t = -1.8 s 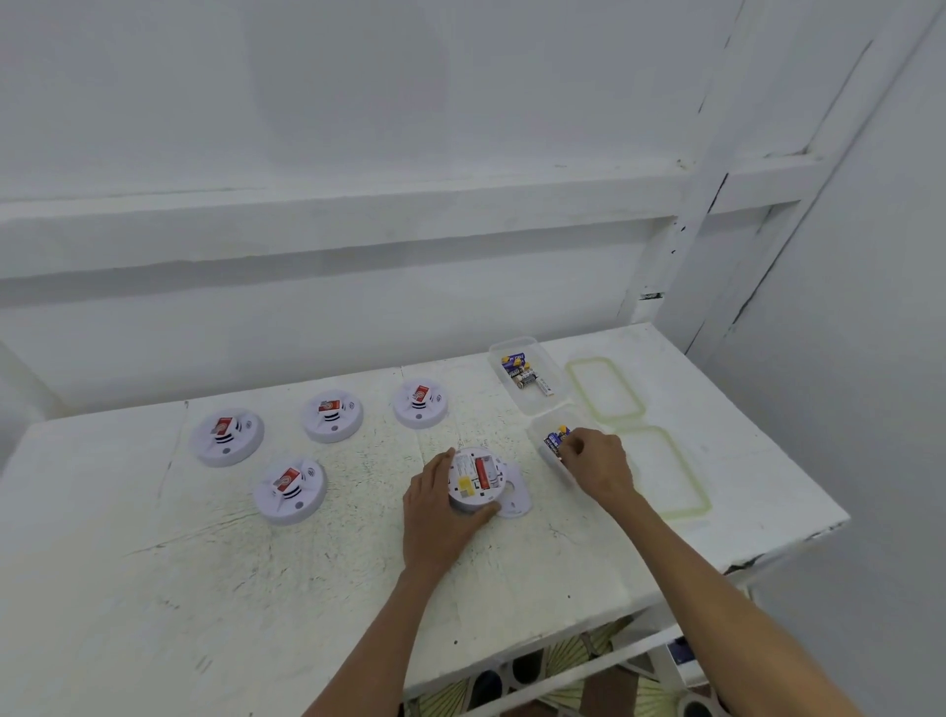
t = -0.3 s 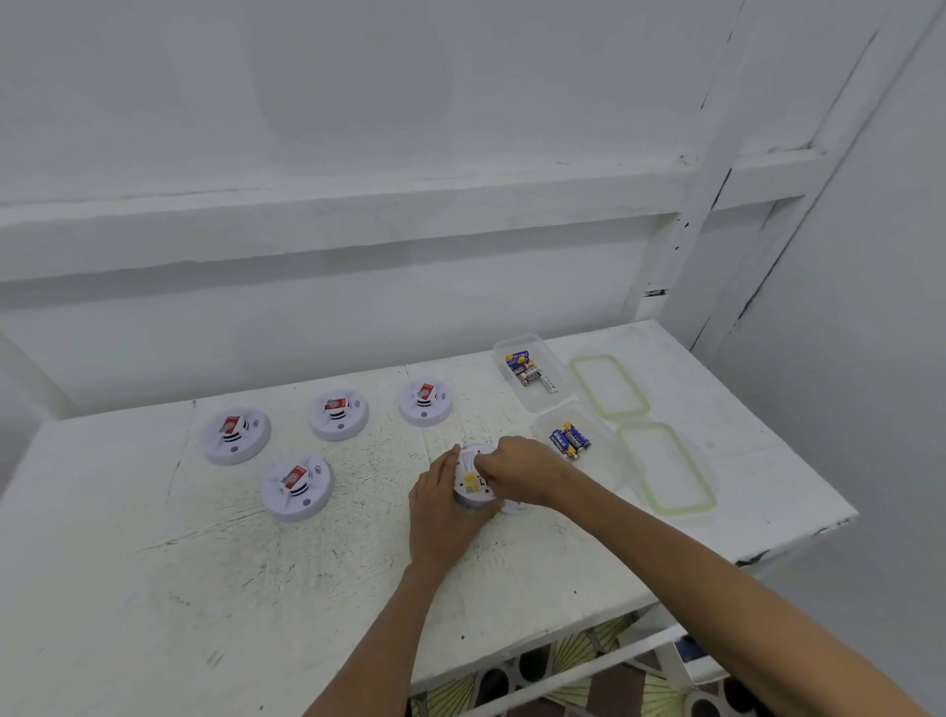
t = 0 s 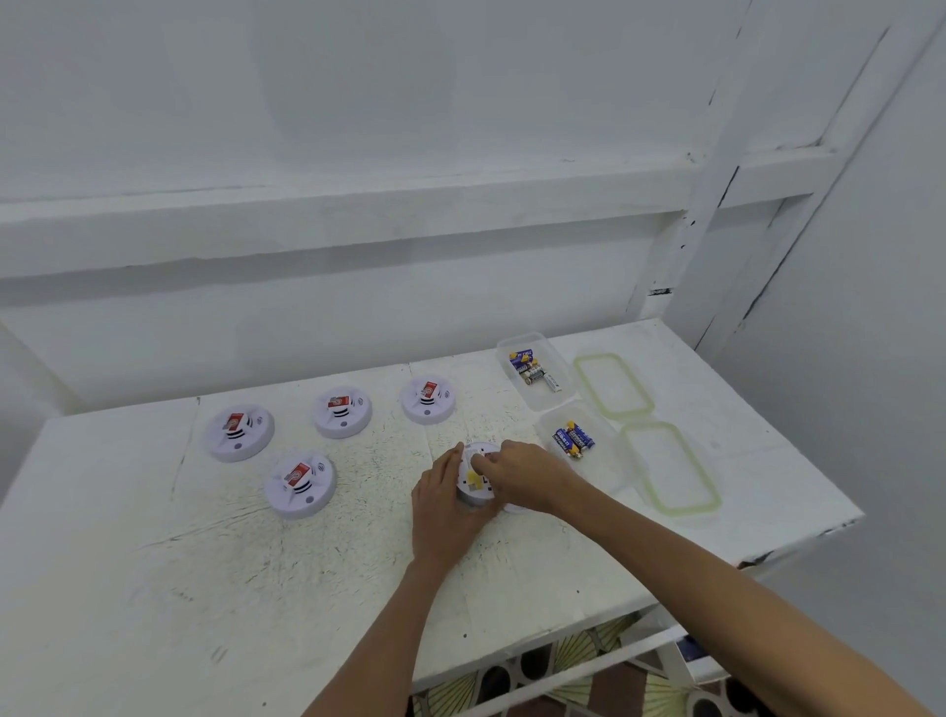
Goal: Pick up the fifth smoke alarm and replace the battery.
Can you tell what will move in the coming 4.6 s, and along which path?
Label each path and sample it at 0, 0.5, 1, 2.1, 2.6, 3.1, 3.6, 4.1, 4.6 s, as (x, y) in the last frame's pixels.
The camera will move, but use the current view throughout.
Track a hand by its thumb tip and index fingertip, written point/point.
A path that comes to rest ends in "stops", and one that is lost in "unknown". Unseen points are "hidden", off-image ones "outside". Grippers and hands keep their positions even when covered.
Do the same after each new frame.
round white smoke alarm: (477, 473) (479, 475) (481, 475) (471, 466) (470, 441) stops
red battery: hidden hidden (501, 472) (583, 470) stops
blue and yellow battery: hidden hidden hidden hidden hidden hidden hidden (537, 371) (488, 421)
left hand: (490, 478)/(449, 470) (500, 499)/(464, 449) (502, 493)/(461, 455) (496, 492)/(447, 451) (494, 458)/(445, 433) (493, 449)/(443, 424) stops
right hand: (501, 480)/(481, 455) (502, 488)/(487, 469) (509, 475)/(510, 468) (572, 421)/(571, 429) (541, 380)/(539, 370) (527, 364)/(523, 352) (529, 361)/(529, 359) (527, 369)/(527, 362) (495, 409)/(494, 402)

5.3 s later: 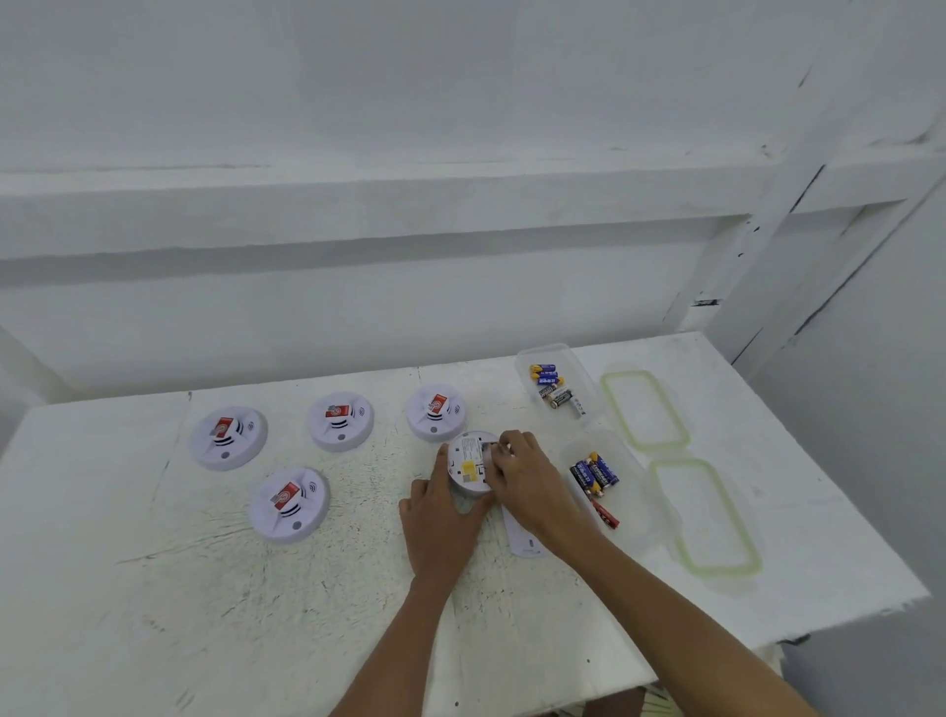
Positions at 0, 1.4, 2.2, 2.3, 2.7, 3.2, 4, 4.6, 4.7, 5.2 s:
round white smoke alarm: (473, 463) (479, 460) (478, 459) (479, 460) (476, 462) (474, 461) (463, 477) (457, 520) stops
white alarm mounting plate: (522, 538) (522, 538) (522, 538) (522, 538) (522, 538) (522, 538) (516, 523) (514, 501) (502, 498) (467, 505)
blue and yellow battery: hidden hidden (540, 359) (543, 356) (494, 427) (484, 458) (463, 491) (463, 491) (463, 491) hidden
left hand: (493, 486)/(444, 450) (498, 482)/(441, 445) (499, 481)/(442, 443) (499, 482)/(444, 444) (496, 481)/(444, 446) (492, 482)/(444, 449) (492, 503)/(430, 461) (446, 549)/(403, 492) (434, 562)/(408, 500) (455, 558)/(418, 500)
right hand: (490, 457)/(496, 457) (535, 366)/(544, 367) (544, 360)/(537, 354) (543, 358)/(534, 348) (488, 430)/(491, 419) (488, 471)/(496, 437) (515, 484)/(517, 467) (493, 530)/(533, 496) (484, 531)/(522, 488) (461, 543)/(486, 482)

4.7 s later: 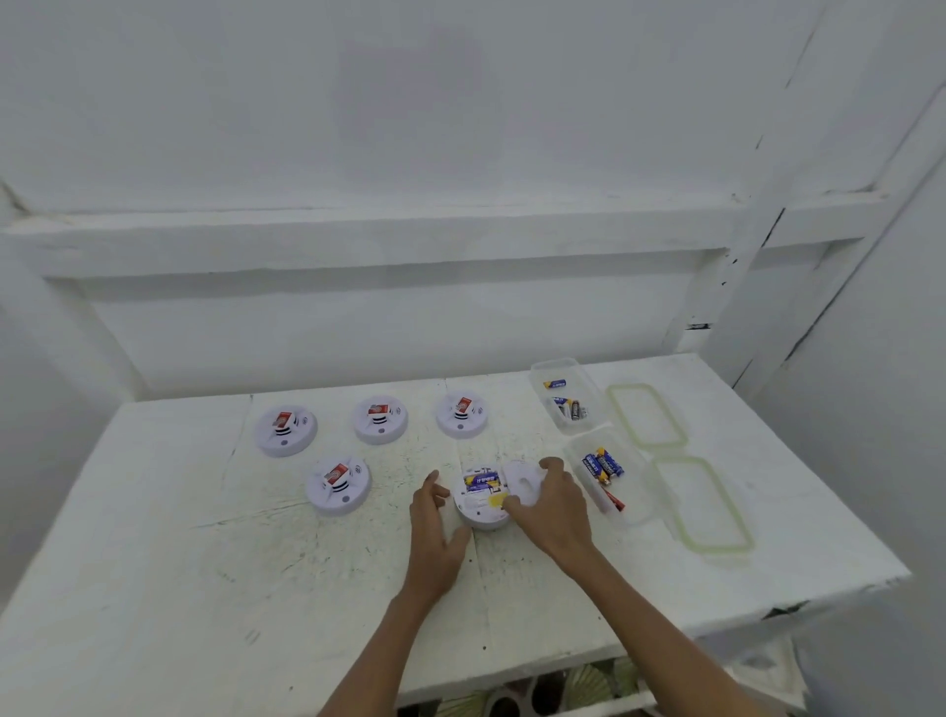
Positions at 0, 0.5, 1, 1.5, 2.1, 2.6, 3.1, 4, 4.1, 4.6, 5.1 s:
white alarm mounting plate: (522, 479) (492, 483) (485, 488) (490, 486) (490, 489) (488, 491) hidden hidden hidden hidden hidden
left hand: (464, 529)/(442, 478) (482, 527)/(450, 479) (494, 521)/(453, 469) (497, 522)/(450, 477) (501, 520)/(460, 470) (502, 524)/(463, 474) (484, 510)/(456, 480) (500, 524)/(472, 486) stops
right hand: (507, 501)/(539, 469) (488, 509)/(508, 462) (489, 515)/(501, 458) (492, 511)/(509, 452) (488, 506)/(511, 462) (487, 493)/(506, 470) (512, 500)/(514, 479) (518, 496)/(520, 513) stops

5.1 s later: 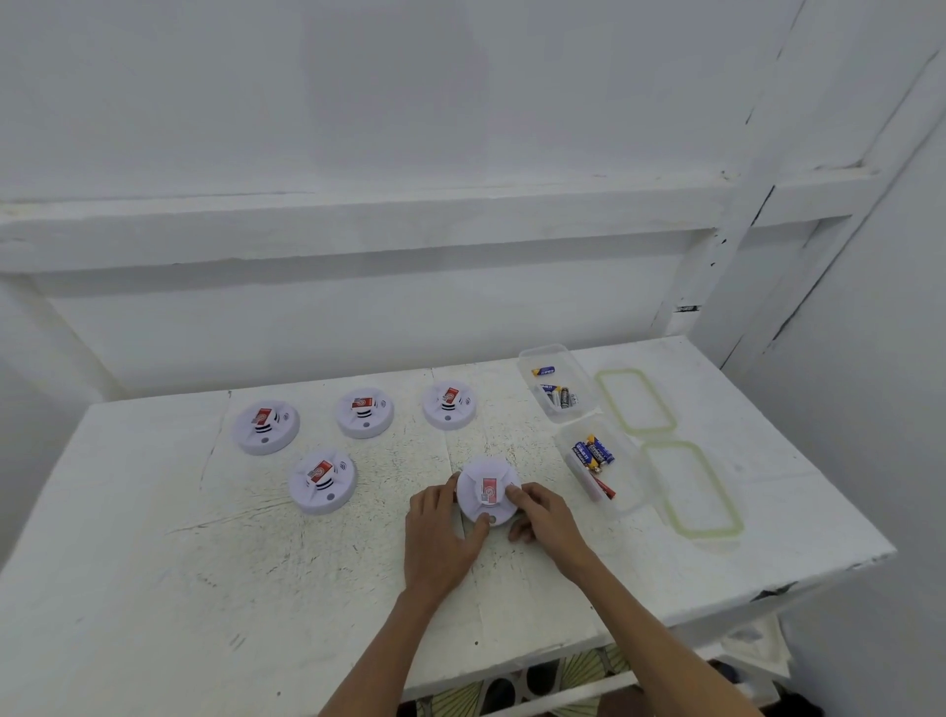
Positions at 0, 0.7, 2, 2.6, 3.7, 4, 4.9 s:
round white smoke alarm: (488, 489) (489, 493) (489, 493) (489, 493) (489, 493) (488, 491) (438, 463)
left hand: (486, 513)/(463, 479) (462, 503)/(457, 477) (463, 504)/(456, 478) (463, 504)/(456, 477) (463, 505)/(457, 479) (462, 503)/(446, 471) (452, 491)/(409, 464)
right hand: (509, 489)/(507, 506) (509, 490)/(508, 508) (510, 489)/(507, 503) (510, 489)/(506, 504) (510, 489)/(506, 503) (509, 486)/(503, 499) (476, 480)/(461, 469)

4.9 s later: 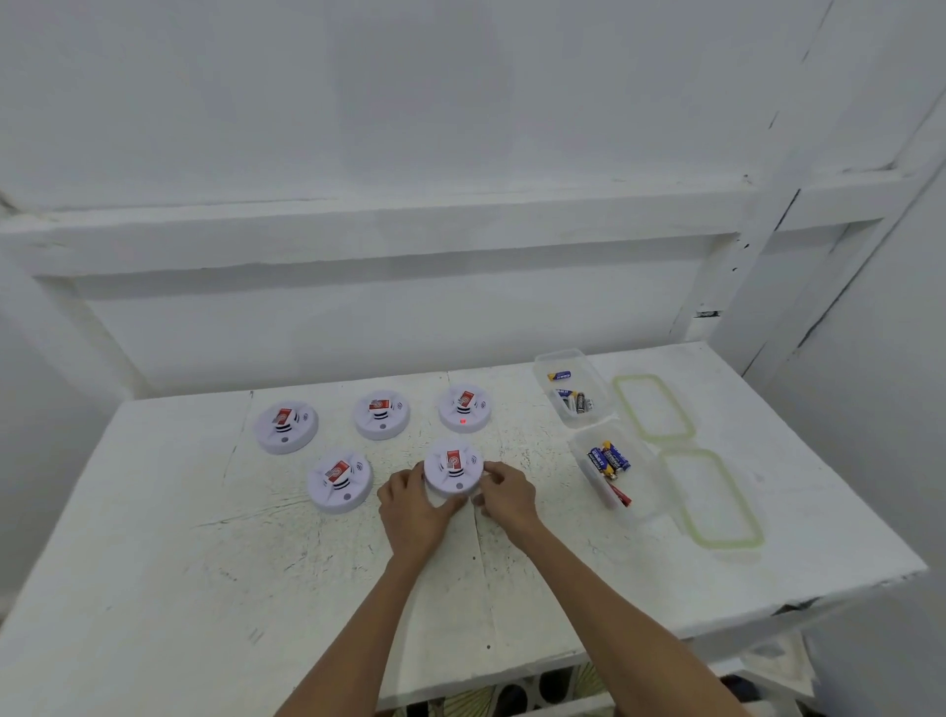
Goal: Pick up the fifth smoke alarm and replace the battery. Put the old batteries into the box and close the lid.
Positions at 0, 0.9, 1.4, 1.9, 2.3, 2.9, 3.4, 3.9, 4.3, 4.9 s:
clear lid with green rim: (653, 408) (653, 408) (656, 405) (599, 355) (574, 369) (576, 376) stops
left hand: (467, 494)/(425, 466) (575, 420)/(567, 399) (586, 425)/(569, 402) (571, 385)/(565, 384) (558, 386)/(541, 385) (567, 396)/(544, 390) (564, 400)/(540, 375) (580, 369)/(544, 344) (578, 368)/(552, 351) (589, 419)/(567, 421)
right hand: (491, 483)/(477, 472) (669, 417)/(664, 409) (666, 433)/(695, 425) (614, 382)/(618, 363) (573, 399)/(582, 381) (594, 392)/(610, 375) (600, 408)/(604, 373) (603, 408)/(605, 368) (599, 409)/(601, 369) (689, 446)/(719, 421)

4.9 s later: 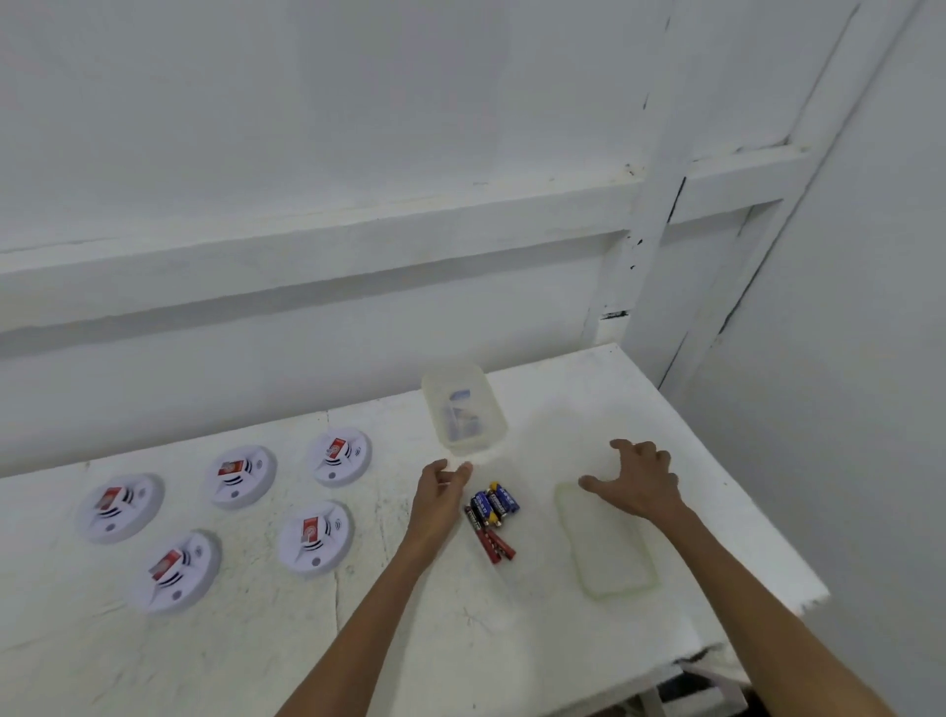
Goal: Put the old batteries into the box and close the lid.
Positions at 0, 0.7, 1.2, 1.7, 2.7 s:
clear lid with green rim: (605, 538) (539, 468) (504, 498) (514, 515) (513, 521)
left hand: (467, 464)/(452, 463) (479, 516)/(465, 493) (470, 521)/(477, 530) (476, 524)/(447, 529) (477, 533)/(481, 470)
right hand: (581, 481)/(618, 445) (554, 484)/(559, 460) (493, 521)/(510, 497) (513, 527)/(545, 488) (536, 600)/(540, 498)

